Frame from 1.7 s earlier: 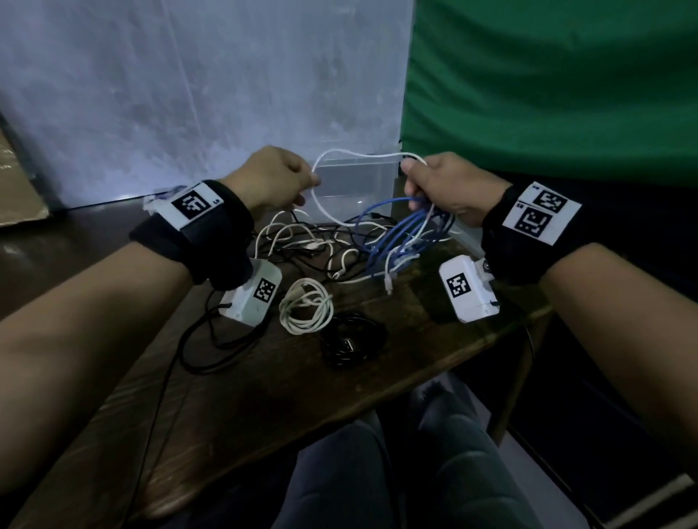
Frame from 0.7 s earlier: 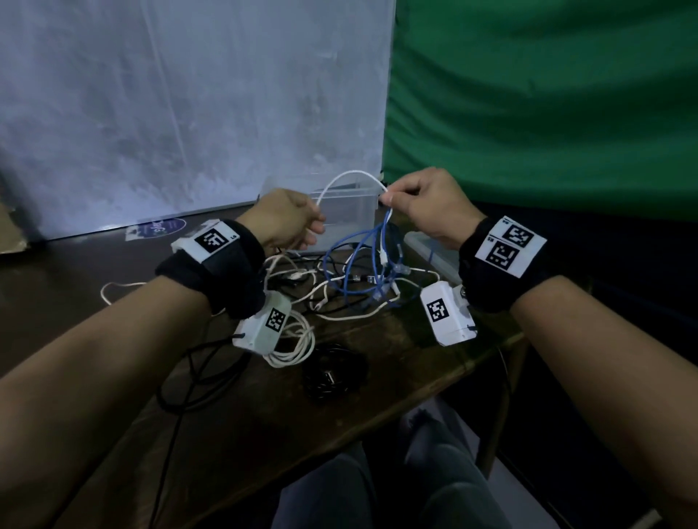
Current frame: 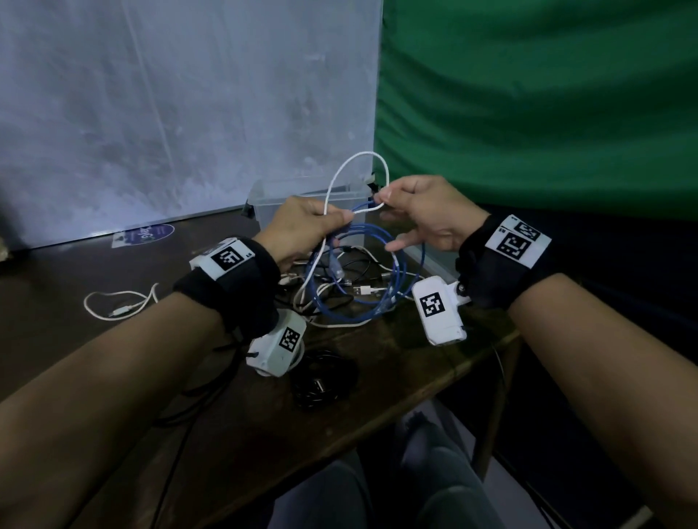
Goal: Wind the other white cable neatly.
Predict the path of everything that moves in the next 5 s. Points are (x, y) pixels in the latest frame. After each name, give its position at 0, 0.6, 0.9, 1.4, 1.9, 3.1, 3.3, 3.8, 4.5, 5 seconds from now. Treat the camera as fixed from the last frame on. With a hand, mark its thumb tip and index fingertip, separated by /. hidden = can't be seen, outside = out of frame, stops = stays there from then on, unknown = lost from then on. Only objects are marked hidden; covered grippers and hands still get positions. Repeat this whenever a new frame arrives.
white USB cable: (351, 180) (355, 180) (347, 175) (355, 209) (347, 173) (368, 234) (385, 245) (357, 215) (368, 215) (376, 196)
blue cable: (358, 270) (377, 277) (377, 277) (380, 288) (379, 254) (369, 287) stops
left hand: (350, 212)/(349, 223) (349, 191)/(355, 202) (316, 173)/(333, 190) (365, 241)/(349, 263) (344, 226)/(339, 230) (349, 268)/(363, 271) (375, 255)/(367, 267) (315, 184)/(312, 196) (344, 229)/(345, 241) (337, 212)/(339, 224)
right hand: (378, 194)/(375, 203) (387, 185)/(389, 195) (401, 193)/(398, 205) (388, 219)/(396, 241) (398, 175)/(398, 196) (422, 167)/(403, 170) (411, 187)/(394, 189) (365, 190)/(374, 219) (397, 201)/(391, 219) (403, 155)/(410, 186)

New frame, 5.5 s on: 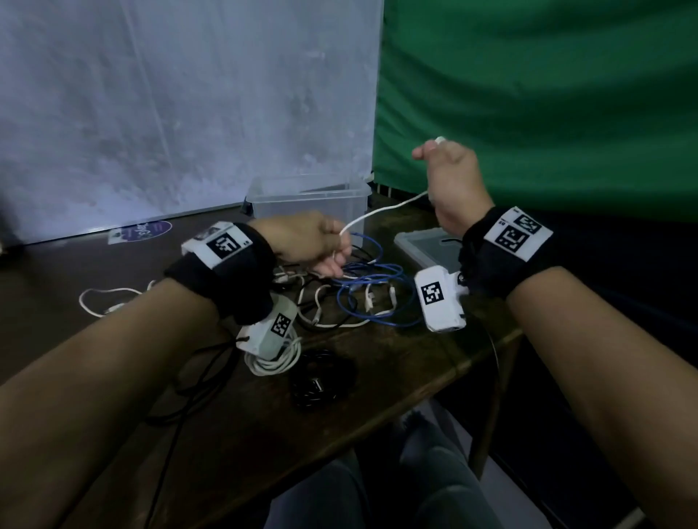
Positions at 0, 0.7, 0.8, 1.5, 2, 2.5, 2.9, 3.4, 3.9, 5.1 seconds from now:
white USB cable: (393, 206) (381, 188) (400, 180) (361, 196) (379, 198) (363, 202) (385, 191) (372, 199) (351, 206) (367, 187)
left hand: (346, 238)/(348, 250) (328, 213)/(330, 228) (334, 231)/(334, 246) (333, 186)/(335, 198) (363, 192)/(366, 212) (348, 196)/(352, 213) (353, 228)/(356, 244) (327, 202)/(330, 205) (337, 187)/(356, 198) (350, 204)/(349, 214)
right hand: (429, 146)/(413, 158) (406, 143)/(416, 174) (418, 135)/(420, 165) (372, 198)/(383, 220) (394, 152)/(393, 179) (376, 179)/(366, 187) (398, 161)/(392, 180) (383, 172)/(376, 191) (369, 183)/(361, 200) (391, 165)/(379, 178)

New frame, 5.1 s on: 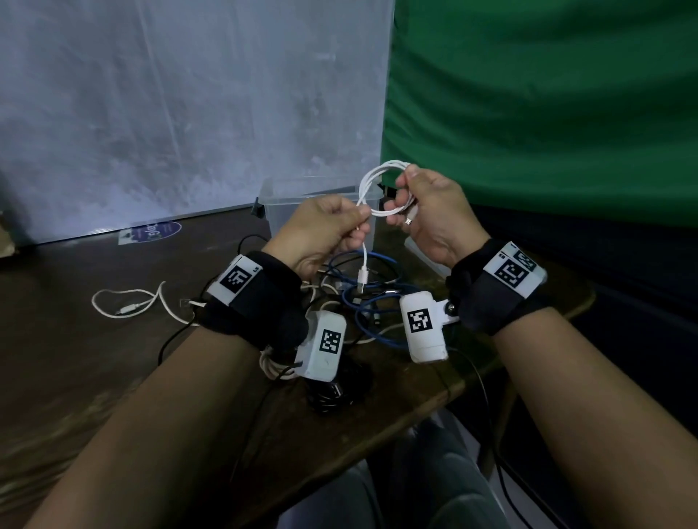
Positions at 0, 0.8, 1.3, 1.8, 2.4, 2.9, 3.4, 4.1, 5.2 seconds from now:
white USB cable: (384, 191) (387, 204) (380, 208) (369, 208) (344, 213) (354, 220) (355, 205) (368, 222) (379, 216)
left hand: (367, 207)/(366, 218) (345, 193)/(342, 203) (334, 177)/(335, 187) (357, 191)/(368, 205) (335, 178)/(333, 208) (345, 187)/(349, 214) (339, 172)/(346, 195) (360, 192)/(366, 215) (339, 193)/(338, 195)
right hand: (408, 168)/(396, 182) (403, 168)/(401, 190) (394, 181)/(382, 195) (382, 182)/(369, 190) (375, 218)/(368, 220) (361, 218)/(374, 217) (380, 181)/(387, 190) (380, 205)/(372, 202) (392, 207)/(387, 211)

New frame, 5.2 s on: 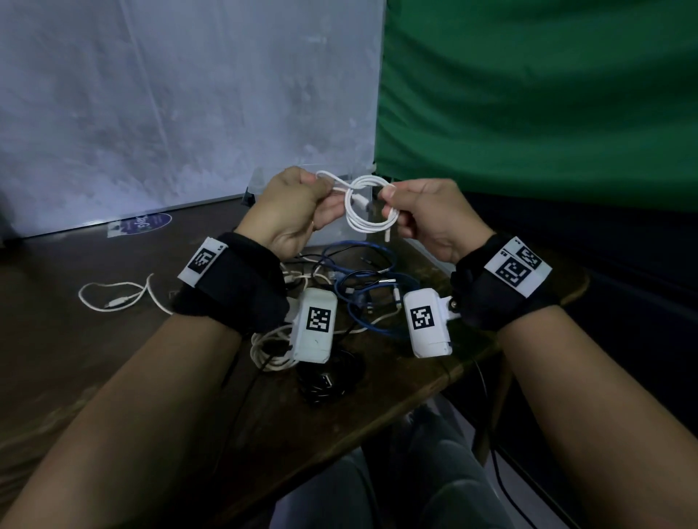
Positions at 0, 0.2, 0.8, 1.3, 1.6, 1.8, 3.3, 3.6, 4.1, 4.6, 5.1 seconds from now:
white USB cable: (370, 203) (368, 198) (368, 197) (382, 189) (382, 181) (377, 175) (350, 217) (352, 220) (354, 231) (347, 233) (338, 231)
left hand: (329, 180)/(327, 182) (348, 183)/(358, 190) (358, 196)/(360, 200) (371, 242)/(366, 233) (348, 225)/(341, 217) (330, 188)/(320, 188) (339, 178)/(340, 208) (343, 185)/(353, 208) (355, 180)/(363, 216) (353, 196)/(349, 214) (334, 195)/(323, 214)
right hand: (383, 193)/(378, 198) (384, 187)/(379, 192) (386, 184)/(383, 190) (400, 174)/(400, 183) (400, 172)/(398, 178) (397, 171)/(394, 178) (369, 197)/(376, 189) (366, 234)/(362, 218) (364, 227)/(358, 210) (363, 218)/(361, 205) (359, 237)/(353, 221)

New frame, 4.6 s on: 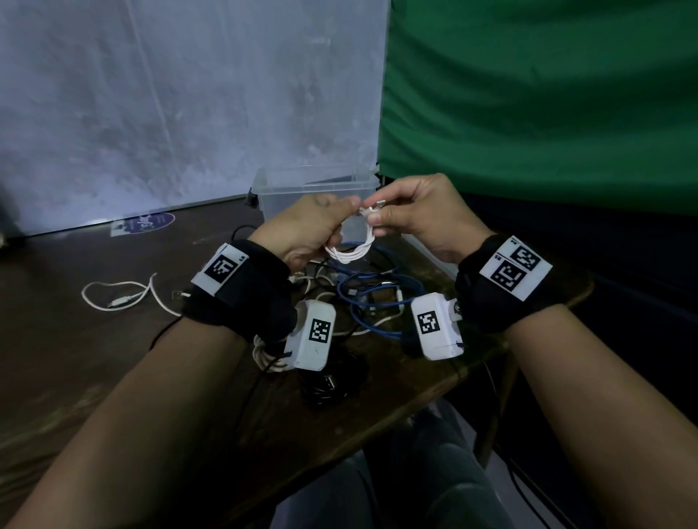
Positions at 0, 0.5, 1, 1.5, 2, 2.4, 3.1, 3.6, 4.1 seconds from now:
white USB cable: (351, 235) (342, 232) (353, 230) (356, 224) (353, 221) (354, 227) (357, 237) (351, 224) (359, 221)
left hand: (357, 197)/(352, 215) (338, 196)/(326, 215) (352, 209)/(352, 208) (354, 206)/(357, 201) (346, 201)/(344, 202) (338, 201)/(342, 209) (342, 212)/(346, 230) (337, 196)/(334, 199) (350, 195)/(344, 198)
right hand: (367, 220)/(365, 207) (363, 239)/(357, 222) (378, 198)/(390, 187) (366, 213)/(383, 192) (368, 204)/(363, 188) (362, 210)/(355, 202) (370, 225)/(361, 225) (356, 217)/(362, 213) (365, 207)/(376, 194)

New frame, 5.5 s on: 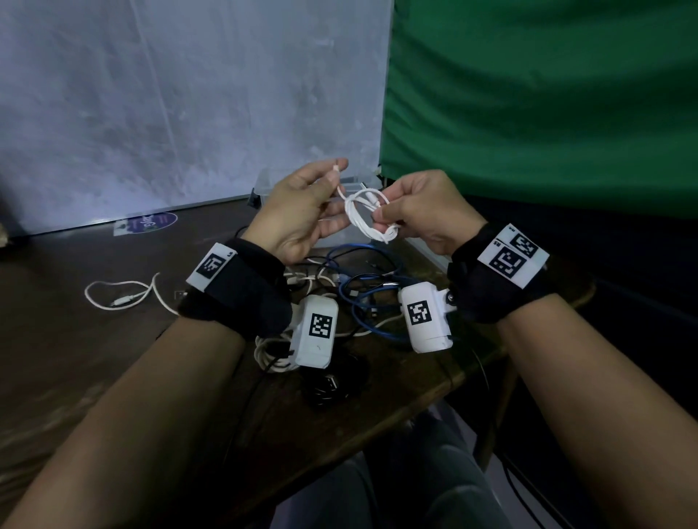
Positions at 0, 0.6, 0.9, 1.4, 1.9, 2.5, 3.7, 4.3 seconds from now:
white USB cable: (371, 214) (365, 232) (362, 236) (358, 231) (362, 233) (371, 231) (368, 231) (365, 247)
left hand: (337, 176)/(348, 165) (361, 215)/(354, 214) (358, 214)/(354, 217) (346, 207)/(345, 210) (347, 219)/(352, 216) (355, 223)/(361, 196) (356, 209)/(347, 210) (358, 220)/(342, 217)
right hand: (374, 221)/(374, 211) (372, 232)/(374, 222) (368, 231)/(370, 221) (361, 236)/(359, 223) (364, 234)/(365, 222) (369, 223)/(362, 217) (375, 226)/(370, 217) (378, 244)/(373, 238)

